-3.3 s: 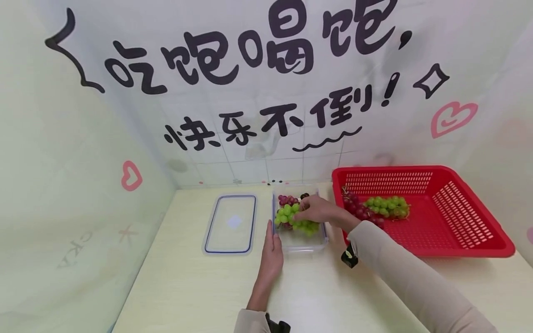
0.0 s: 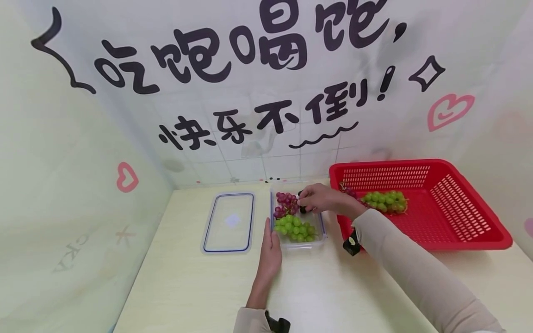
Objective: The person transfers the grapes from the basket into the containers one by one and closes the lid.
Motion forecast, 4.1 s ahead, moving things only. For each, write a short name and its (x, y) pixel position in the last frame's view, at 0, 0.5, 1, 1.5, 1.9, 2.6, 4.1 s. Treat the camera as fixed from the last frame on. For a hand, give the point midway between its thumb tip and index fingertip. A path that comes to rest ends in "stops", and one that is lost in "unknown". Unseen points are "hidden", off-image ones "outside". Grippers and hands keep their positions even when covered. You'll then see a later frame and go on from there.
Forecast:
right hand: (291, 202) (298, 194) (310, 186) (323, 180) (333, 180) (340, 193) (337, 201)

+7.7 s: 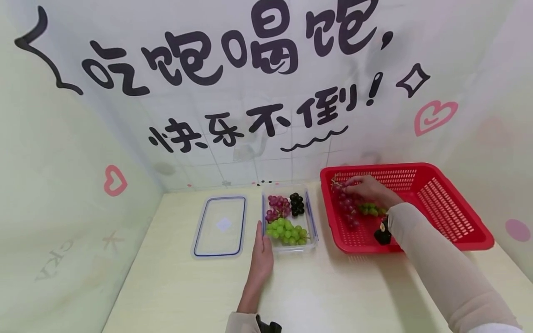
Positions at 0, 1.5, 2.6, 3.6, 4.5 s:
large red grape bunch: (346, 203) (345, 194) (342, 190) (340, 188) (332, 186)
right hand: (335, 191) (336, 181) (335, 177) (331, 173) (321, 170)

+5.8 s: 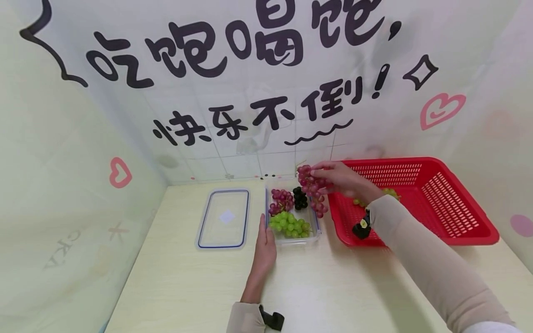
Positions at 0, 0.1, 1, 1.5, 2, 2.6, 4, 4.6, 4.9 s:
large red grape bunch: (313, 190) (311, 191) (302, 199) (299, 205) stops
right hand: (302, 173) (301, 174) (293, 184) (293, 190) (294, 189) (298, 183) (353, 172) (366, 175) (368, 177)

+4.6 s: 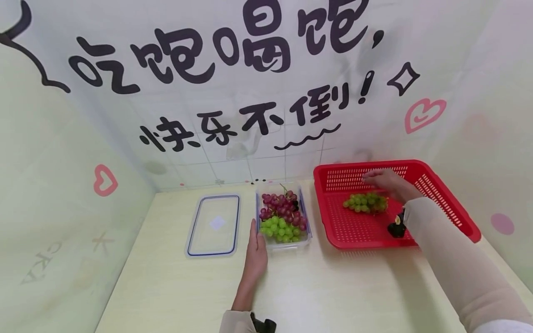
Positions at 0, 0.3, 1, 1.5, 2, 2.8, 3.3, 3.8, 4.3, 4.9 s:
green grape bunch: (366, 203) (366, 203) (366, 203) (366, 203) (362, 202) (359, 202) (359, 203) (357, 203) (355, 196) (353, 192)
right hand: (354, 178) (356, 179) (362, 181) (365, 184) (359, 187) (356, 193) (355, 193) (351, 193) (352, 183) (349, 177)

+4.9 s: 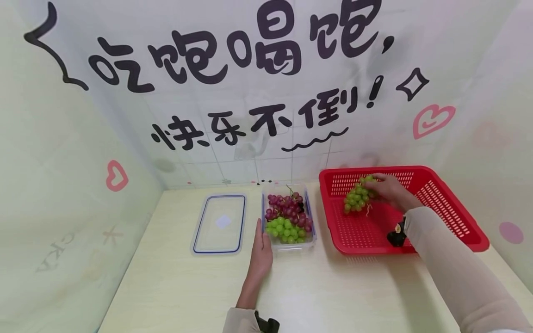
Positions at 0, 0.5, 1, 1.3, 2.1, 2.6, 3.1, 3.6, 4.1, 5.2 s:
green grape bunch: (361, 194) (358, 190) (356, 185) (354, 184) (332, 182) (316, 186) (303, 191) (292, 198) (288, 198) (277, 198)
right hand: (355, 180) (353, 174) (353, 166) (347, 165) (325, 163) (309, 167) (298, 172) (287, 178) (283, 182) (279, 187)

